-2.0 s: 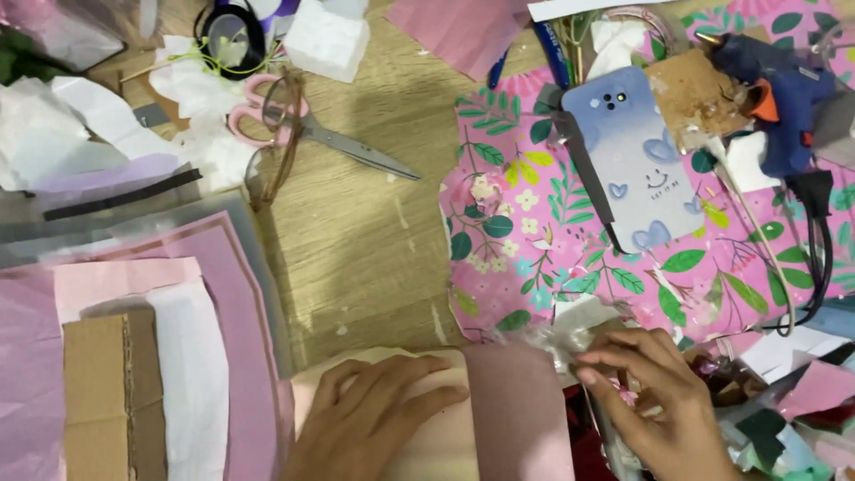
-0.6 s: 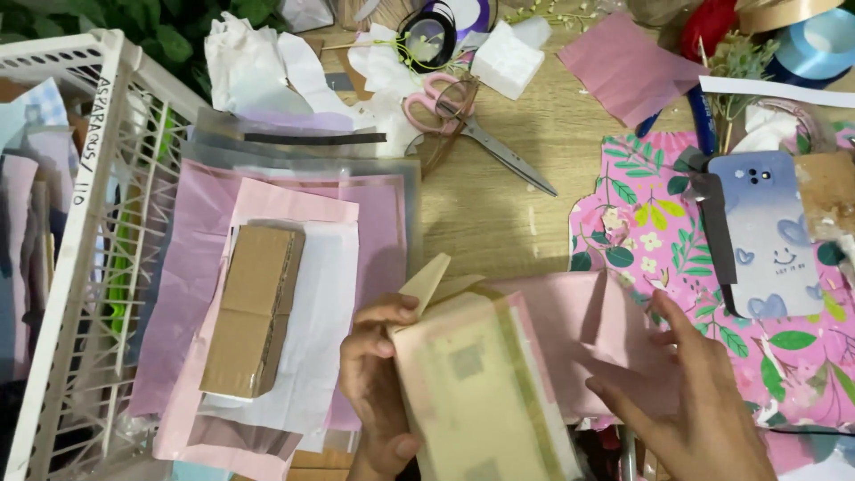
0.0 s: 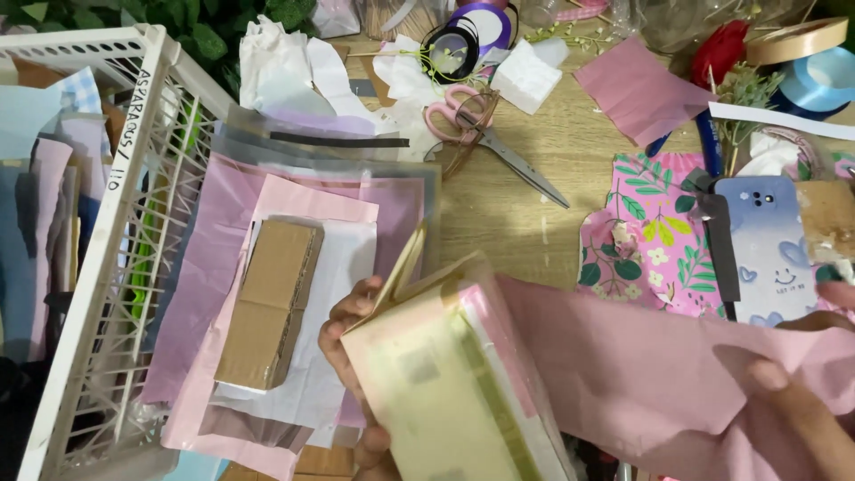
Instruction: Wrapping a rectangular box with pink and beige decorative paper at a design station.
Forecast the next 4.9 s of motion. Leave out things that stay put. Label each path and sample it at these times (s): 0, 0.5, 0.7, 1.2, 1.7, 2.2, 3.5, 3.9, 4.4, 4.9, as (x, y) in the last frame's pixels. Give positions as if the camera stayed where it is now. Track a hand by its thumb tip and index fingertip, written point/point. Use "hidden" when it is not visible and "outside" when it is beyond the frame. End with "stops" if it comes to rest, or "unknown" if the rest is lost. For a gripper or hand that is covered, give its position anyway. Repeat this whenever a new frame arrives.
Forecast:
pink and white rectangular box: (454, 394) (538, 342) (522, 340) (559, 313) (539, 300) (503, 277) (536, 278) (535, 274) (533, 275) (525, 279)
pink wrapping paper sheet: (675, 387) (715, 320) (720, 331) (764, 306) (695, 285) (659, 256) (672, 256) (668, 253) (662, 262) (670, 256)
beige gold-edged wrapping paper: (441, 381) (508, 371) (522, 371) (597, 367) (572, 355) (578, 286) (549, 271) (546, 266) (546, 267) (539, 271)
left hand: (378, 433)/(342, 328) (446, 368)/(436, 310) (507, 408)/(413, 293) (522, 331)/(543, 263) (595, 381)/(578, 282) (556, 354)/(511, 255) (582, 310)/(571, 249) (574, 304)/(566, 248) (569, 306)/(560, 249) (556, 307)/(548, 250)
right hand: (760, 362)/(791, 331) (791, 290)/(854, 206) (782, 297)/outside (828, 254)/(831, 172) (717, 230)/(717, 193) (619, 315)/(623, 238) (593, 301)/(592, 279) (600, 297)/(593, 289) (617, 300)/(617, 291) (624, 291)/(632, 258)

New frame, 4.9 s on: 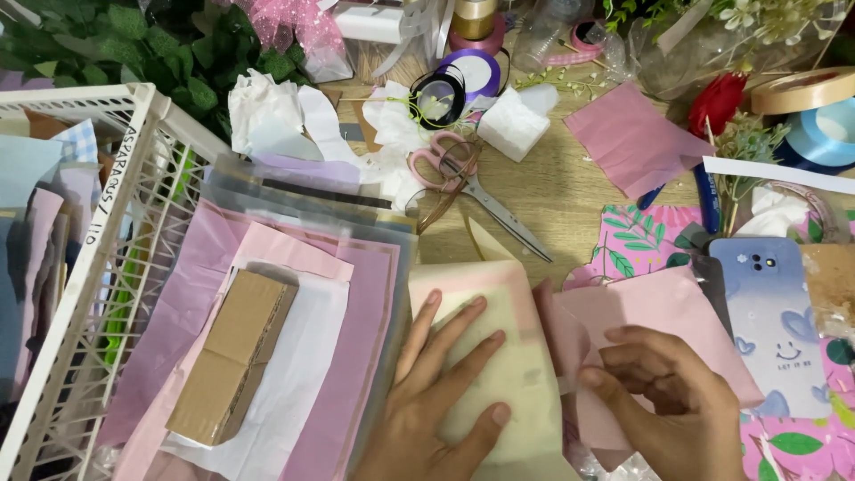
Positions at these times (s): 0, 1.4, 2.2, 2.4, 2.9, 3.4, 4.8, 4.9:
pink and white rectangular box: (481, 361) (476, 292) stops
pink wrapping paper sheet: (641, 345) (632, 385) (566, 450) (536, 468) (544, 476) outside (516, 467) (512, 470)
beige gold-edged wrapping paper: (488, 361) (494, 298) stops
left hand: (502, 405)/(499, 339) outside outside outside outside outside outside outside
right hand: (596, 373)/(605, 339) outside/(688, 467) outside outside outside outside outside outside

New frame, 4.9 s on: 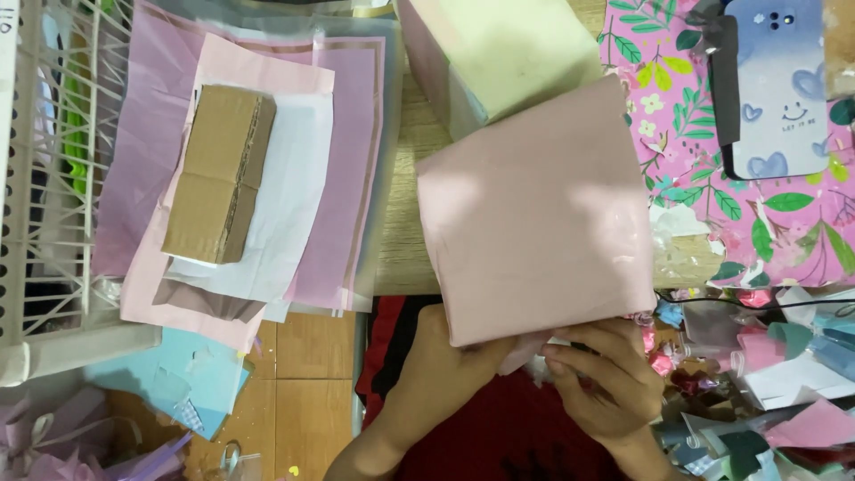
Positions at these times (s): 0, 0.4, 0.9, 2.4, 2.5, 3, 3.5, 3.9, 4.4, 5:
pink wrapping paper sheet: (537, 224) (542, 226) (535, 224) (493, 209) (493, 213) (479, 224) (552, 239) (536, 256) (385, 204) (256, 218)
left hand: (516, 324)/(471, 350) (541, 362)/(540, 338) (539, 377)/(540, 312) (490, 275)/(496, 284) (488, 276)/(481, 298) (473, 277)/(445, 304) (481, 302)/(462, 329) (414, 355)/(412, 374) (285, 379)/(280, 394) (123, 301)/(136, 274)
right hand: (551, 348)/(553, 347) (572, 333)/(572, 330) (547, 371)/(547, 368) (632, 286)/(644, 282) (658, 274)/(663, 273) (613, 270)/(621, 243) (611, 305)/(603, 291) (620, 257)/(614, 233) (490, 202)/(518, 97) (317, 124)/(322, 145)

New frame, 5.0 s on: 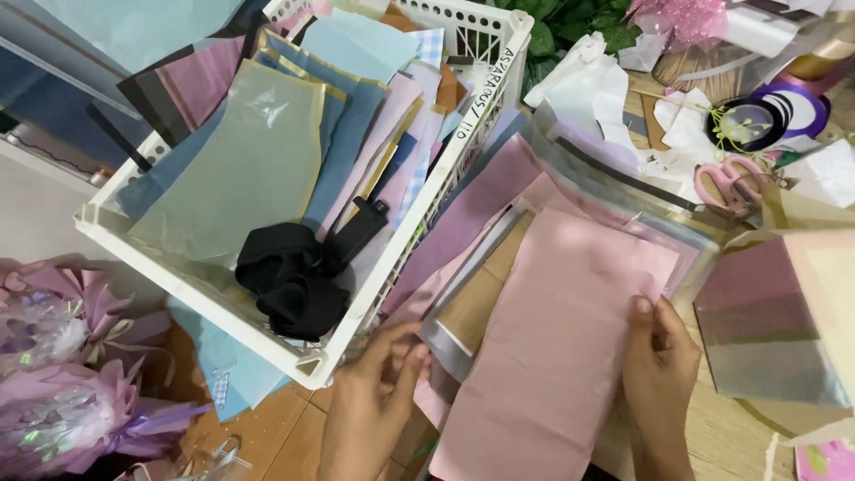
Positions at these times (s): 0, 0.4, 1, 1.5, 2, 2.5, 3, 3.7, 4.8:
pink and white rectangular box: (782, 321) (782, 321) (782, 321) (782, 321) (782, 321) (782, 321) (742, 406) (753, 444) (772, 458)
pink wrapping paper sheet: (561, 347) (572, 339) (552, 314) (549, 304) (538, 304) stops
beige gold-edged wrapping paper: (826, 314) (826, 314) (826, 314) (826, 314) (826, 314) (826, 314) (795, 342) (788, 343) (803, 359)
brown cardboard block: (481, 287) (492, 293) (474, 262) (514, 283) (502, 280) stops
left hand: (429, 356)/(429, 330) (490, 358)/(487, 301) (465, 349)/(436, 300) (496, 354)/(486, 304) (493, 370)/(483, 332) (670, 426)/(679, 447) outside/(701, 365) outside/(764, 383) outside/(816, 412)
right hand: (643, 298)/(623, 308) (638, 322)/(663, 286) (597, 325)/(616, 279) (555, 328)/(557, 290) (556, 364)/(550, 340) (790, 396)/outside outside outside outside

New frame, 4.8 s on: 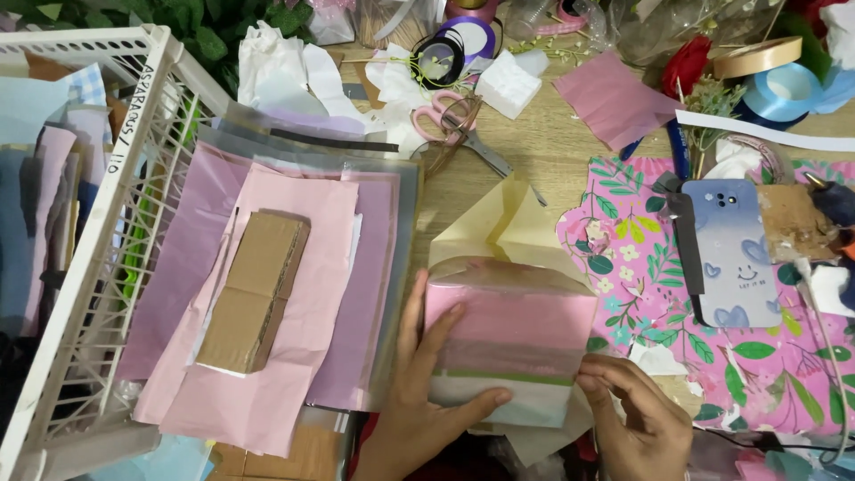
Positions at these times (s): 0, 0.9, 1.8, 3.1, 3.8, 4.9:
pink and white rectangular box: (508, 347) (509, 353) (493, 325) (491, 329) (489, 328) (509, 362)
beige gold-edged wrapping paper: (505, 254) (510, 260) (536, 379) (539, 380) (543, 387) (604, 357)
left hand: (506, 396)/(467, 305) (502, 402)/(472, 310) (584, 373)/(614, 349) (589, 362)/(591, 353) (608, 381)/(599, 385) (516, 345)/(513, 342)
right hand: (585, 373)/(582, 373) (583, 379)/(586, 369) (586, 377)/(581, 363) (586, 372)/(575, 378) (683, 402)/(691, 390) (595, 380)/(591, 352)

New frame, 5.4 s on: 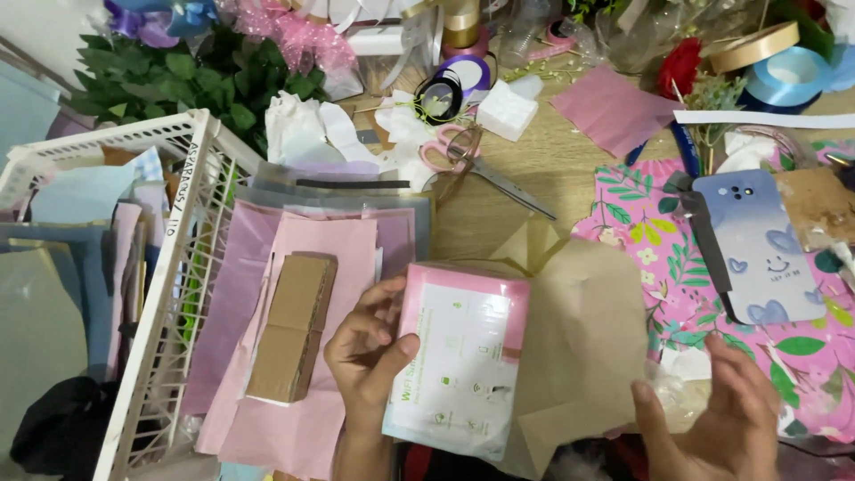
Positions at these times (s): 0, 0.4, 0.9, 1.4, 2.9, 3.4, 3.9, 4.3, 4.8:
pink and white rectangular box: (457, 361) (475, 348) (496, 326) (449, 322) (445, 332) (447, 337) (458, 332) stops
beige gold-edged wrapping paper: (581, 341) (562, 323) (573, 297) (568, 311) (612, 292) (644, 326) (643, 313) (640, 306) (651, 326)
left hand: (413, 338)/(388, 344) (427, 334)/(406, 346) (483, 448)/(404, 290) (435, 391)/(412, 319) (377, 358)/(358, 322) (470, 427)/(372, 307) (475, 380)/(388, 296) (466, 376)/(391, 289) (461, 376)/(400, 285)
right hand: (638, 389)/(709, 362) (489, 447)/(526, 325) (536, 401)/(554, 353) (498, 416)/(536, 324) (507, 382)/(507, 343) (530, 372)/(522, 349) (534, 365)/(525, 350) (541, 357)/(532, 344) (565, 349)/(570, 348)

